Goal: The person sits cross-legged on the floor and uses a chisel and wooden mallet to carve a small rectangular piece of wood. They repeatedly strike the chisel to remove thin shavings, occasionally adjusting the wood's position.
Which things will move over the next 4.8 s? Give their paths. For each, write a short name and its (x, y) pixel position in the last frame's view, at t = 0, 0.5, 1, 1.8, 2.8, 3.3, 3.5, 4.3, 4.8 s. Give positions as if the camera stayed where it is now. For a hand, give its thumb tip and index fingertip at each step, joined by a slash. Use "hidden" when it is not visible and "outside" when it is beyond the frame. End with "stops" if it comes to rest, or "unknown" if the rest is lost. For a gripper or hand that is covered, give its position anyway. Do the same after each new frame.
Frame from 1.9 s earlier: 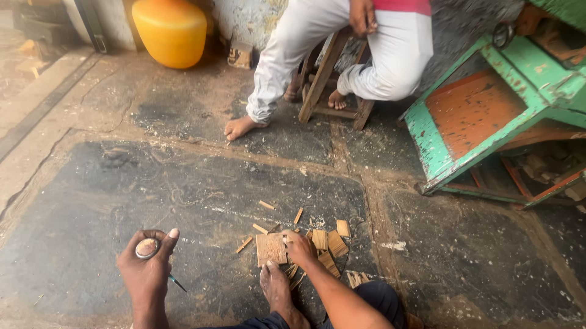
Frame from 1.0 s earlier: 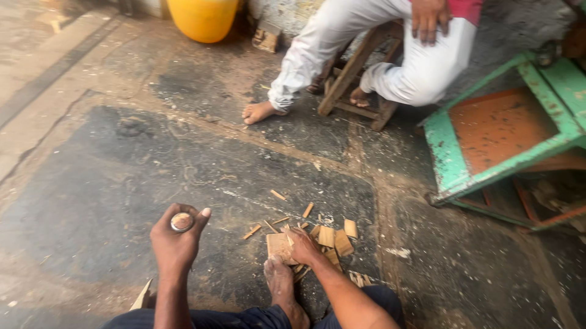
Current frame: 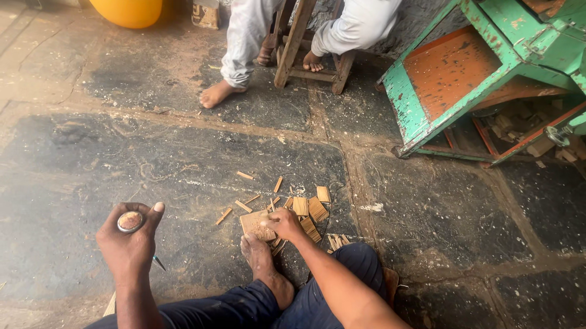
wood-handled chisel: (136, 228) (135, 228) (147, 232) (167, 236) (144, 260) (139, 261) (139, 261) (149, 260) (154, 261)
small pale wood piece: (266, 223) (265, 232) (265, 226) (295, 226) (288, 223) (286, 225) (283, 225) (277, 225) (285, 214)
left hand: (159, 206)/(149, 214) (159, 207)/(149, 214) (173, 211)/(162, 218) (186, 209)/(175, 216) (136, 227)/(133, 238) (140, 231)/(136, 241) (141, 232)/(136, 243) (147, 227)/(142, 237) (149, 226)/(145, 236)
right hand: (262, 223)/(268, 218) (263, 232)/(261, 224) (265, 226)/(267, 222) (289, 232)/(288, 228) (286, 225)/(286, 220) (281, 233)/(282, 232) (280, 233)/(281, 234) (273, 237)/(275, 229) (278, 223)/(278, 225)

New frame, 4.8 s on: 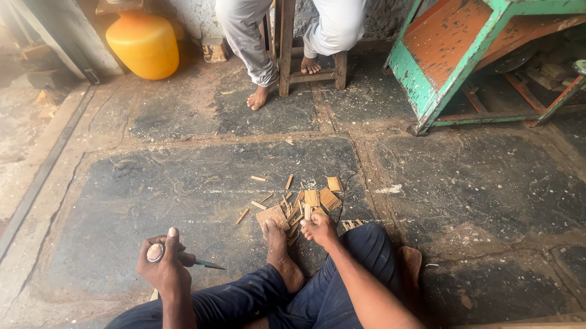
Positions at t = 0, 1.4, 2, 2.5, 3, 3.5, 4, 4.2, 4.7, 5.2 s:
wood-handled chisel: (179, 258) (182, 257) (212, 221) (251, 197) (260, 199) (265, 197) (271, 201) (272, 201) (266, 204) (260, 209)
small pale wood piece: (308, 212) (282, 234) (276, 238) (277, 242) hidden hidden hidden hidden hidden hidden
left hand: (171, 231)/(171, 239) (180, 237)/(173, 245) (229, 205)/(221, 213) (275, 188)/(262, 194) (280, 190)/(270, 197) (284, 189)/(273, 197) (287, 190)/(278, 198) (288, 191)/(279, 199) (281, 200)/(272, 196) (280, 193)/(270, 201)
right hand: (302, 221)/(304, 223) (282, 236)/(280, 230) (276, 242)/(275, 242) (278, 247)/(276, 245) (289, 237)/(286, 219) (299, 219)/(300, 210) (311, 194)/(310, 181) (307, 194)/(306, 182) (235, 212)/(250, 202) (301, 199)/(300, 201)

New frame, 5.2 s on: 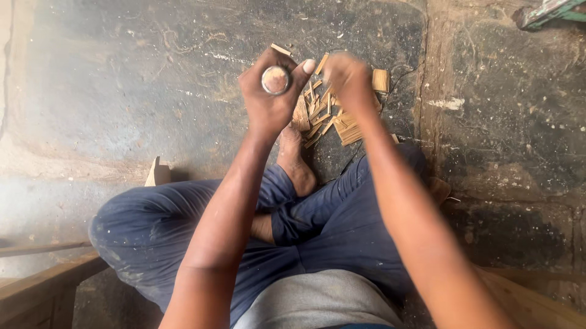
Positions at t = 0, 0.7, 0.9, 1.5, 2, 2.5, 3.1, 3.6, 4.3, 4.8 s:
wood-handled chisel: (276, 80) (191, 150) (183, 150) (222, 122) (300, 50) (294, 62) (306, 45) (312, 42) (297, 72) (209, 71)
club-shaped wooden mallet: (440, 190) (440, 190) (440, 190) (440, 190) (440, 190) (429, 189) (430, 195) (451, 159) (366, 70) (333, 171)
left hand: (311, 64)/(293, 71) (227, 118)/(212, 122) (216, 117)/(203, 119) (251, 100)/(243, 104) (331, 44)/(314, 51) (325, 56)/(305, 63) (336, 45)/(315, 52) (341, 40)/(317, 49) (319, 72)/(305, 72) (223, 50)/(215, 56)
right hand: (330, 66)/(326, 69) (292, 120)/(287, 114) (292, 116)/(289, 112) (325, 111)/(328, 87) (424, 165)/(433, 154) (416, 196)/(442, 182) (430, 201)/(426, 204) (441, 177)/(433, 156) (355, 109)/(372, 49) (328, 171)/(341, 146)

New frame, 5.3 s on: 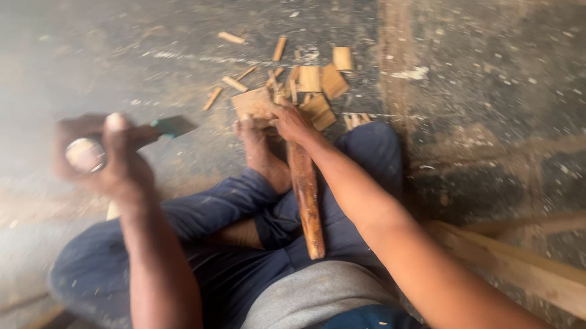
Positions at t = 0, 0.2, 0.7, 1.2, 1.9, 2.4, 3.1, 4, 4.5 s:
wood-handled chisel: (128, 141) (127, 135) (156, 130) (185, 117) (239, 76) (239, 73) hidden (119, 169) (106, 178)
thin split wood strip: hidden hidden hidden hidden hidden hidden hidden (284, 106) (373, 95)
left hand: (111, 116)/(107, 133) (111, 109)/(102, 119) (170, 104)/(158, 113) (230, 89)/(212, 100) (274, 62)/(255, 70) (270, 61)/(253, 71) (264, 88)/(257, 76) (96, 145)/(94, 157) (77, 150)/(80, 162)
right hand: (279, 117)/(272, 107) (340, 98)/(334, 93) (293, 109)/(282, 95) (250, 125)/(249, 118) (269, 112)/(264, 90) (277, 109)/(271, 96) (195, 80)/(220, 82) (283, 112)/(276, 105) (373, 103)/(373, 91)

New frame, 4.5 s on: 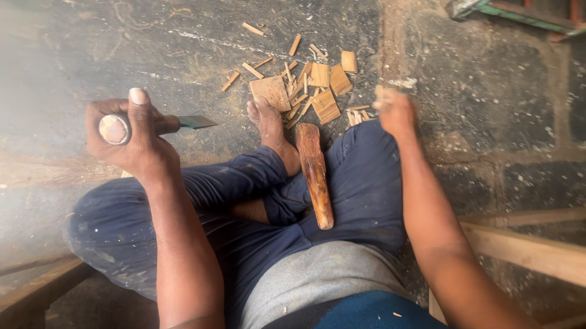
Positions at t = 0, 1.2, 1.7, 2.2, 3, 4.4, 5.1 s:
wood-handled chisel: (154, 126) (169, 134) (171, 130) (160, 124) (161, 127) (268, 37) (294, 51)
club-shaped wooden mallet: (314, 175) (314, 175) (314, 175) (314, 175) (314, 175) (297, 172) (316, 148)
small rectangular wood tile: (320, 75) (320, 79) (312, 86) (306, 107) (271, 99) hidden hidden
left hand: (135, 92)/(129, 107) (166, 103)/(157, 116) (178, 100)/(168, 116) (177, 95)/(168, 114) (171, 93)/(166, 115) (296, 42)/(283, 33) (314, 56)/(303, 50)
right hand: (379, 103)/(379, 93) (326, 93)/(323, 67) (318, 97)/(318, 89) (298, 107)/(300, 98) (262, 114)/(264, 102) (275, 214)/(284, 176) (308, 174)/(309, 154)

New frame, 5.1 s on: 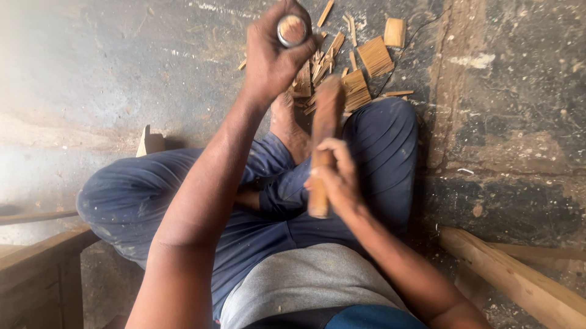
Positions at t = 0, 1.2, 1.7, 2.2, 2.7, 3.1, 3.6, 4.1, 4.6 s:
wood-handled chisel: (292, 31) (296, 25) (294, 22) (302, 21) (299, 21) (302, 28) (306, 36) (306, 41) (285, 48)
club-shaped wooden mallet: (324, 144) (397, 105) (394, 104) (493, 96) (389, 58) (363, 70) (385, 60) (392, 57) (437, 42)
left hand: (319, 36)/(302, 29) (319, 33)/(308, 34) (313, 28)/(304, 32) (320, 29)/(311, 32) (320, 26)/(316, 26) (331, 43)/(320, 24) (324, 39)/(313, 34) (323, 55)/(315, 49) (310, 54)/(297, 57)
right hand: (317, 170)/(321, 148) (392, 150)/(392, 115) (391, 155)/(389, 119) (436, 112)/(456, 56) (367, 104)/(393, 26) (356, 108)/(388, 33) (372, 116)/(397, 53) (370, 108)/(406, 46) (423, 79)/(445, 62)

